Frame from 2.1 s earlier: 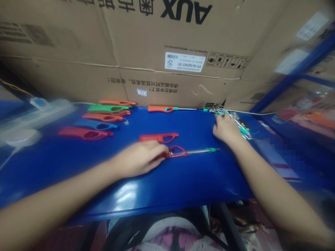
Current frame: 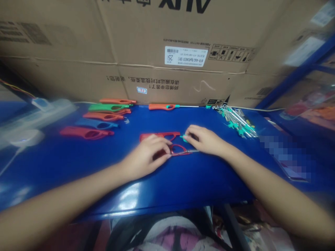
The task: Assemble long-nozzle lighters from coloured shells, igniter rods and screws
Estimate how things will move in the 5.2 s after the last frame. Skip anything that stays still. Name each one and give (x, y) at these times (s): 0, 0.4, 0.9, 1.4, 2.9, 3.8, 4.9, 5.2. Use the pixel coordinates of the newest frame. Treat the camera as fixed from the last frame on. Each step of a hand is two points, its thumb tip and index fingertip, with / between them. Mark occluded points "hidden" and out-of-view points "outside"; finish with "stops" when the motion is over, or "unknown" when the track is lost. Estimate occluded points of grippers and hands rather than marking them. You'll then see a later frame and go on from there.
red lighter shell with metal nozzle rod: (173, 151) (173, 152) (172, 151) (169, 153) stops
green plastic trigger: (184, 138) (183, 140) (180, 139) (176, 149) (173, 150) stops
left hand: (169, 156)/(170, 157) (169, 162)/(170, 162) (169, 159)/(169, 156) (169, 157)/(170, 150) (168, 158)/(169, 151) (168, 157)/(174, 147) stops
right hand: (185, 138)/(187, 140) (186, 134)/(190, 138) (184, 142)/(187, 144) (183, 150)/(182, 152) (179, 153)/(182, 155) (181, 153)/(180, 154) (183, 157)/(186, 157) (183, 156)/(183, 156)

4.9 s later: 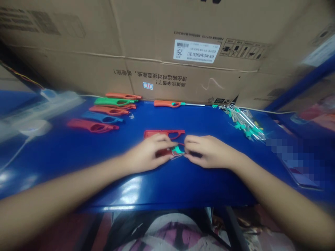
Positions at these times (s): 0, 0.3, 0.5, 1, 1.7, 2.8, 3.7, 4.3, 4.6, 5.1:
red lighter shell with metal nozzle rod: (171, 152) (171, 152) (171, 153) (174, 152) (172, 149) (174, 146) (173, 147) (168, 148) (169, 149) (172, 149)
small whitish igniter piece: hidden hidden hidden hidden hidden hidden (190, 128) (168, 132) (170, 140) (172, 144)
left hand: (172, 156)/(181, 146) (171, 155)/(180, 146) (171, 155)/(181, 148) (171, 154)/(180, 147) (170, 152)/(171, 148) (166, 150)/(169, 147) (172, 150)/(177, 136) (168, 136)/(169, 136) (168, 145)/(168, 147) (170, 147)/(172, 147)
right hand: (187, 155)/(190, 156) (187, 155)/(187, 155) (187, 154)/(188, 154) (189, 151)/(188, 152) (189, 150)/(189, 150) (219, 121)/(227, 115) (188, 133)/(188, 131) (177, 149)/(174, 147) (180, 148)/(180, 149) (180, 147)/(180, 146)

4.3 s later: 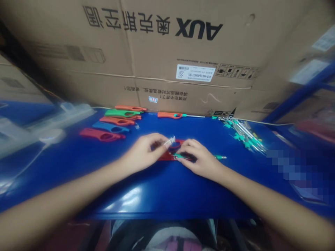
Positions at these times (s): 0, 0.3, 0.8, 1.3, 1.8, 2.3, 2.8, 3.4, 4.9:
small whitish igniter piece: (171, 142) (173, 149) (174, 153) (175, 154) stops
left hand: (171, 145)/(172, 145) (171, 153)/(170, 155) (172, 155)/(175, 155) (173, 154)/(174, 155) (173, 157)/(175, 158) (174, 156)/(177, 155) stops
right hand: (180, 158)/(177, 156) (182, 156)/(182, 158) (182, 156)/(182, 155) (183, 157)/(184, 158) (182, 157)/(182, 158) (182, 155)/(183, 156) stops

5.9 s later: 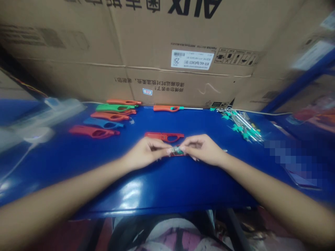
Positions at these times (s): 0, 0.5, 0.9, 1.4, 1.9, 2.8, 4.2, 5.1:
red lighter cover half: (165, 136) (165, 136) (165, 136) (165, 136) (165, 136) (165, 136) (173, 139) (174, 138)
left hand: (172, 152)/(175, 150) (167, 154)/(169, 151) (165, 154)/(168, 152) (162, 155)/(166, 155) (164, 155)/(168, 148) (168, 156)/(177, 156) (166, 149)/(173, 143) (165, 145)/(171, 140)
right hand: (179, 149)/(180, 151) (185, 151)/(178, 146) (184, 163)/(172, 148) (184, 169)/(171, 154) (185, 156)/(185, 154) (187, 153)/(184, 153) (189, 146)/(188, 143) (190, 140)/(191, 141)

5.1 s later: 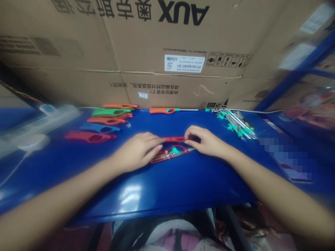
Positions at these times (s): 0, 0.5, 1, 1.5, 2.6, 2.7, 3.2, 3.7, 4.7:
red lighter shell with metal nozzle rod: (170, 153) (170, 154) (168, 155) (170, 154) (169, 152) (169, 152) (169, 152) (169, 152) (169, 147)
red lighter cover half: (170, 139) (167, 148) (166, 148) (168, 149) (167, 149) (167, 149) (167, 149) (167, 149) (167, 145)
left hand: (162, 147)/(168, 142) (163, 157)/(161, 151) (164, 160)/(160, 153) (157, 156)/(164, 144) (160, 155)/(161, 150) (160, 156)/(161, 149) (160, 155)/(162, 150) (159, 156)/(161, 149) (164, 151)/(161, 148)
right hand: (186, 141)/(187, 141) (181, 146)/(176, 139) (182, 146)/(173, 145) (185, 148)/(175, 141) (178, 156)/(174, 144) (178, 157)/(174, 144) (179, 155)/(174, 145) (181, 154)/(174, 144) (181, 147)/(185, 146)

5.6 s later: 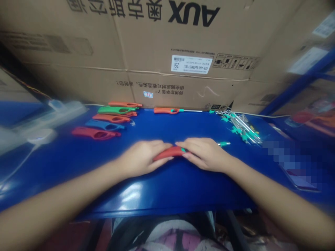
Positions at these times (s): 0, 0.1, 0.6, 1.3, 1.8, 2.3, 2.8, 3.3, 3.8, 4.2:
red lighter shell with metal nozzle rod: (171, 153) (170, 155) (171, 154) (172, 148) (169, 141) (166, 149) (167, 153) (172, 148) (173, 147) (174, 147)
red lighter cover half: (170, 151) (169, 153) (169, 153) (172, 147) (168, 140) (165, 148) (166, 152) (170, 148) (172, 146) (173, 146)
green plastic trigger: (183, 150) hidden hidden hidden hidden (171, 149) (172, 153) (178, 148) stops
left hand: (170, 160)/(175, 149) (170, 162)/(173, 153) (169, 161)/(170, 156) (165, 153)/(168, 149) (162, 147)/(164, 143) (168, 154)/(164, 156) (167, 158)/(166, 158) (167, 154)/(171, 143) (163, 152)/(165, 145) (164, 152)/(167, 145)
right hand: (184, 155)/(176, 145) (183, 159)/(175, 148) (183, 159)/(180, 151) (185, 153)/(186, 145) (193, 142)/(190, 141) (185, 150)/(182, 147) (185, 154)/(182, 152) (189, 148)/(188, 146) (194, 147)/(193, 145) (214, 118)/(214, 119)

